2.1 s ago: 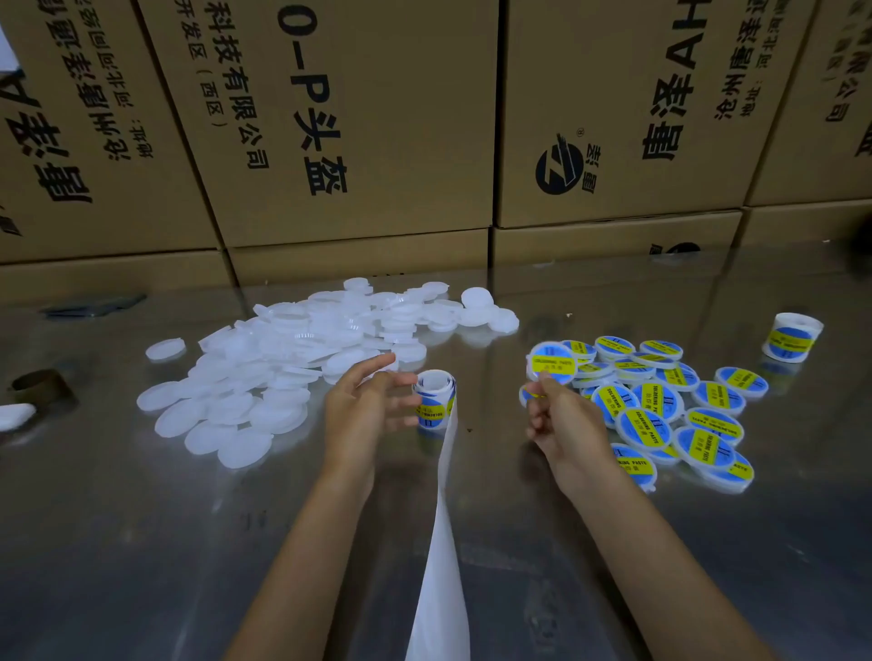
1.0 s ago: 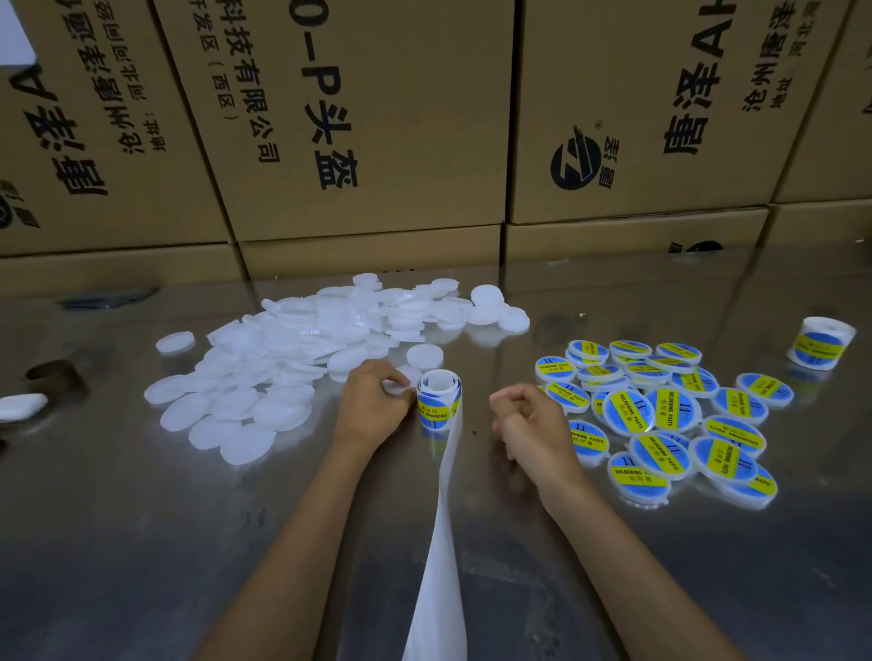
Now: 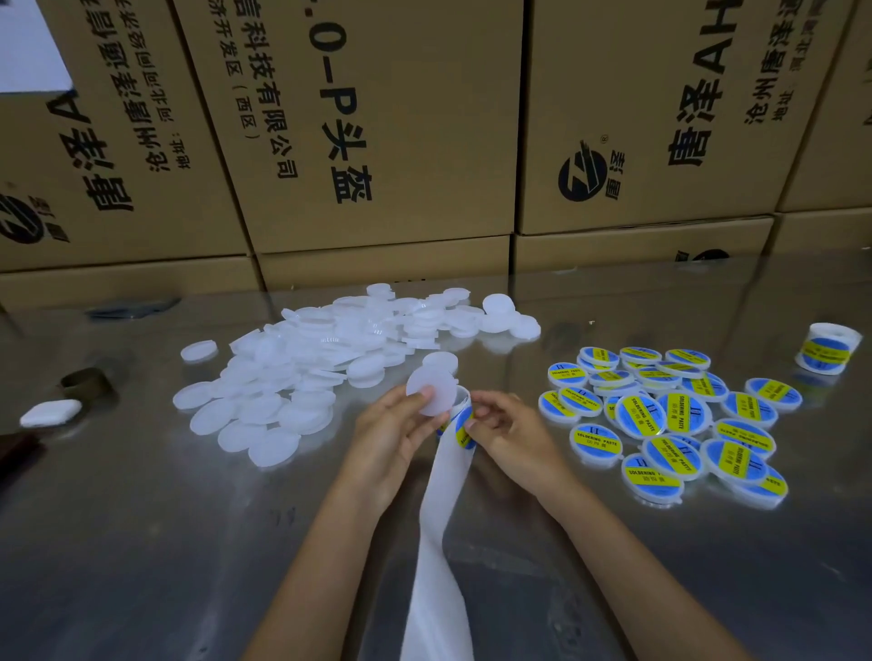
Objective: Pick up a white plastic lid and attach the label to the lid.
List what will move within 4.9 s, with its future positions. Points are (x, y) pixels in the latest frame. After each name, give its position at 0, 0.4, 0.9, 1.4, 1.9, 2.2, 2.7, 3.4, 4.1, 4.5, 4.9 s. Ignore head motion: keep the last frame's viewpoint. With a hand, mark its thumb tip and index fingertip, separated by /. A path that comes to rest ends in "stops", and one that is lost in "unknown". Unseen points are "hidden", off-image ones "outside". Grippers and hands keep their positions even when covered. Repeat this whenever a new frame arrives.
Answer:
white plastic lid: (432, 390) (431, 389) (435, 390) (436, 390) (428, 385) (454, 386) (481, 390) (477, 381) (484, 399) (470, 399) (479, 391)
round blue and yellow label: (465, 428) (465, 431) (467, 432) (464, 434) (498, 420) (485, 393) (486, 391) (478, 381) hidden hidden hidden
left hand: (429, 389)/(437, 381) (429, 388)/(434, 379) (431, 389)/(436, 383) (435, 390)/(437, 381) (424, 387)/(421, 364) (434, 391)/(449, 366) (461, 394)/(476, 364) (459, 383)/(470, 355) (482, 409)/(481, 363) (454, 376)/(446, 386) (472, 398)/(474, 361)
right hand: (471, 423)/(468, 396) (466, 426)/(470, 403) (466, 425)/(483, 416) (463, 446)/(483, 445) (488, 423)/(513, 421) (483, 393)/(508, 392) (481, 390)/(511, 391) (474, 384)/(513, 390) (505, 372)/(498, 403) (461, 406)/(483, 408) (481, 385)/(495, 405)

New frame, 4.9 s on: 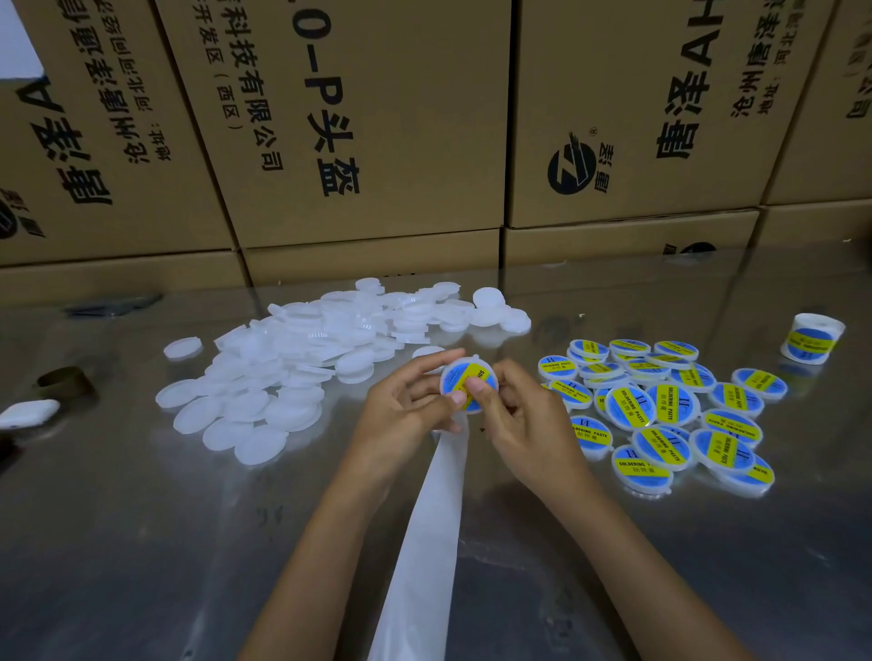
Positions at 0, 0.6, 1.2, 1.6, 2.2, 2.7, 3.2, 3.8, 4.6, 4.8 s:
white plastic lid: (469, 384) (464, 395) (476, 389) (453, 394) (465, 396) (451, 400) (462, 390) (570, 396) stops
left hand: (462, 392)/(464, 355) (461, 392)/(454, 372) (483, 411)/(468, 355) (448, 376)/(436, 371) (476, 406)/(463, 368) (440, 378)/(446, 372) (446, 413)/(454, 357) (378, 391)/(394, 374) (424, 351)/(412, 357) (442, 356)/(421, 369)
right hand: (471, 379)/(485, 399) (465, 376)/(456, 387) (496, 364)/(490, 415) (444, 405)/(448, 365) (481, 380)/(462, 368) (443, 426)/(443, 373) (443, 417)/(457, 360) (563, 400)/(600, 365) (482, 385)/(480, 374) (480, 391)/(475, 378)

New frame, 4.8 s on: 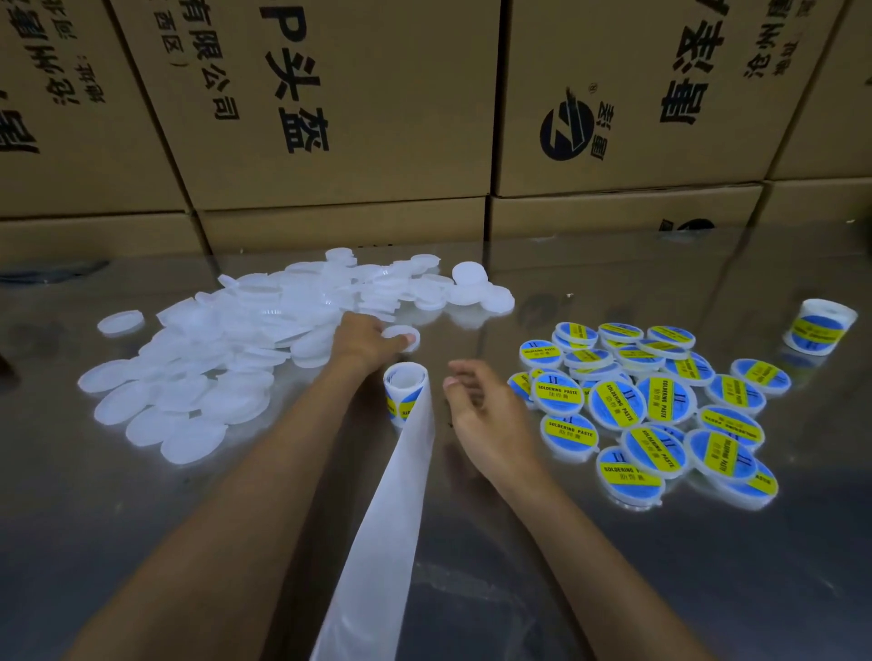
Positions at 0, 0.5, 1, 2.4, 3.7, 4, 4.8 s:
white plastic lid: (401, 338) (370, 339) (365, 420) (390, 400) (394, 401) (387, 401) (401, 380)
label roll with trailing backing strip: (406, 391) (406, 391) (406, 391) (427, 380) (416, 376) (415, 380) hidden
round blue and yellow label: hidden hidden hidden (433, 403) (431, 421) (426, 444) (451, 374)
left hand: (413, 338)/(389, 352) (376, 350)/(377, 315) (375, 397)/(385, 386) (421, 397)/(426, 398) (428, 396)/(437, 400) (418, 397)/(427, 404) (386, 359)/(413, 358)
right hand: (451, 381)/(447, 366) (454, 387)/(444, 369) (450, 397)/(434, 359) (438, 403)/(447, 386) (435, 426)/(454, 424) (424, 461)/(444, 448) (445, 375)/(473, 372)

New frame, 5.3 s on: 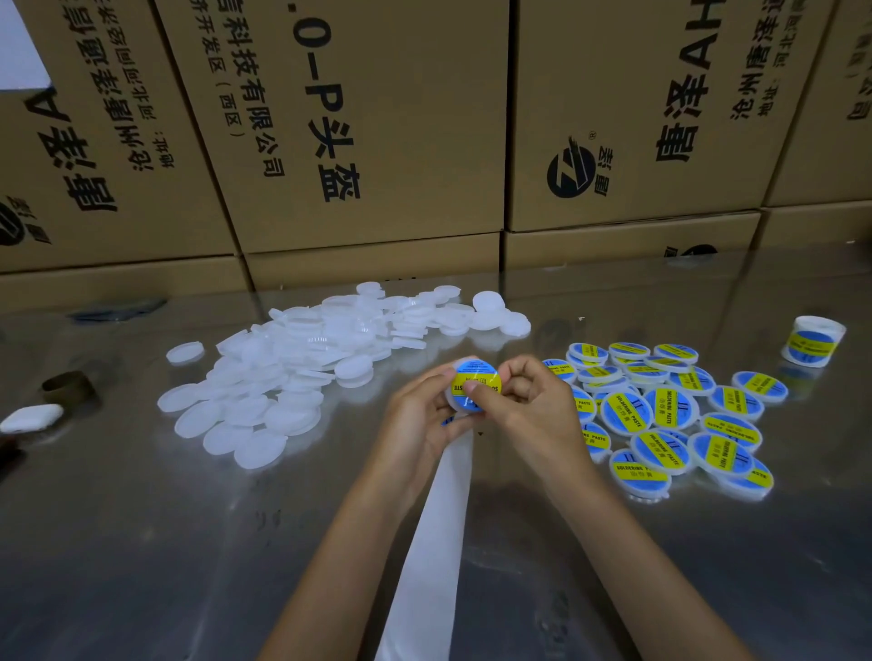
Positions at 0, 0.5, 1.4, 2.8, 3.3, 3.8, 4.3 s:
white plastic lid: (470, 384) (471, 381) (482, 380) (469, 404) (471, 393) stops
left hand: (449, 376)/(473, 366) (451, 373)/(474, 364) (464, 377)/(487, 359) (479, 406)/(474, 369) (458, 379)/(465, 363) (469, 392)/(451, 371) (452, 372)/(442, 381)
right hand: (466, 383)/(496, 387) (467, 379)/(495, 383) (490, 364)/(511, 397) (495, 373)/(477, 385) (466, 386)/(461, 368) (473, 377)/(458, 369) (469, 385)/(458, 371)

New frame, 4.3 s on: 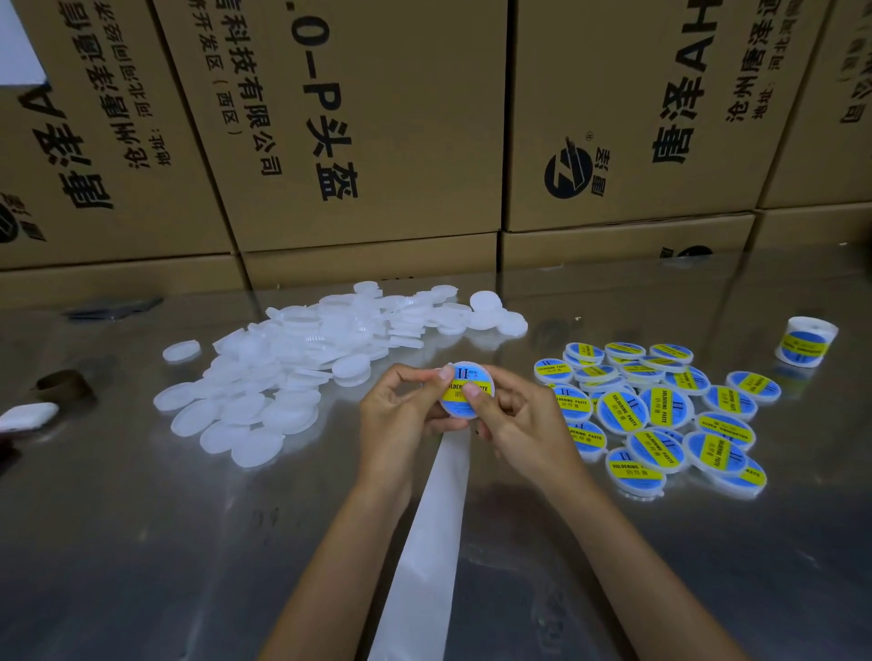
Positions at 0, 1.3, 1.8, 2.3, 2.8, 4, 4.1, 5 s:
white plastic lid: (466, 390) (570, 389) (580, 400) stops
white plastic lid: (350, 367) (350, 367) (353, 366) (351, 365) (385, 369) (424, 384) (416, 383) (435, 380)
left hand: (450, 371)/(440, 380) (354, 399)/(362, 375) (351, 359)/(329, 366) (357, 369)/(329, 368) (385, 375)/(392, 380) (428, 390)/(435, 391) (423, 388)/(429, 387) (438, 386)/(440, 384)
right hand: (467, 384)/(456, 370) (562, 377)/(569, 368) (495, 394)/(490, 390) (485, 395)/(483, 390) (487, 398)/(474, 375) (466, 417)/(470, 396) (463, 416)/(471, 399) (455, 431)/(480, 432)

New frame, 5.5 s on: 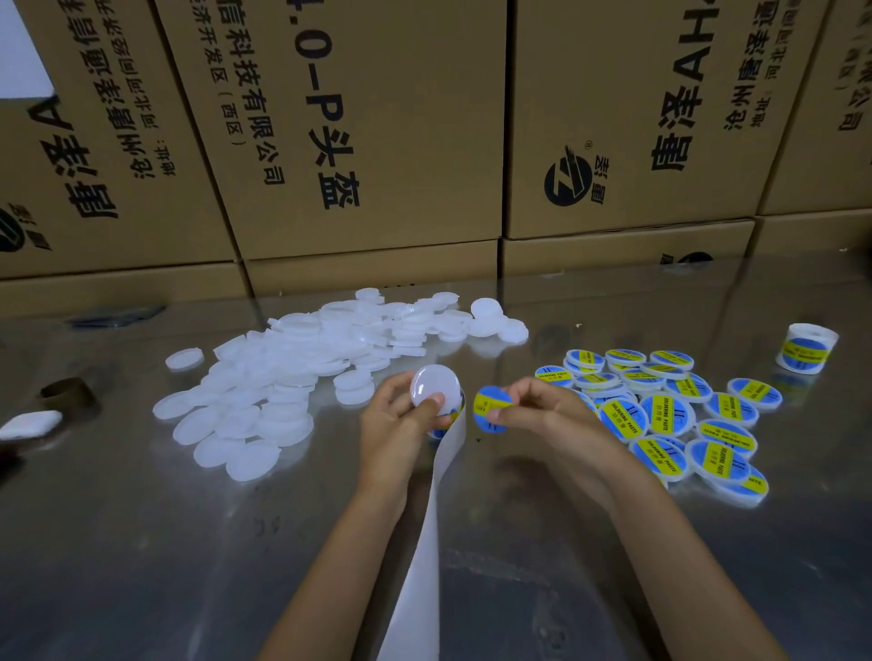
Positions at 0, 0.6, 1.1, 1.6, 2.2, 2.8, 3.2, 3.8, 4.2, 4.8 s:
white plastic lid: (435, 390) (470, 386) (478, 388) (476, 381) (480, 394) (453, 405) (473, 399) (458, 402) (471, 409) (459, 398)
round blue and yellow label: (493, 409) (483, 393) (484, 393) (476, 382) hidden hidden hidden hidden hidden hidden
left hand: (437, 400)/(427, 378) (454, 399)/(467, 362) (460, 399)/(475, 360) (458, 390)/(464, 357) (476, 397)/(464, 376) (447, 383)/(445, 382) (471, 415)/(463, 378) (446, 383)/(438, 389) (462, 398)/(456, 373) (461, 398)/(451, 371)
right hand: (485, 417)/(507, 410) (473, 389)/(501, 386) (475, 391)/(503, 389) (471, 383)/(510, 364) (498, 375)/(488, 388) (446, 417)/(447, 387) (479, 390)/(472, 371) (438, 426)/(449, 378) (473, 390)/(455, 381) (453, 415)/(458, 390)

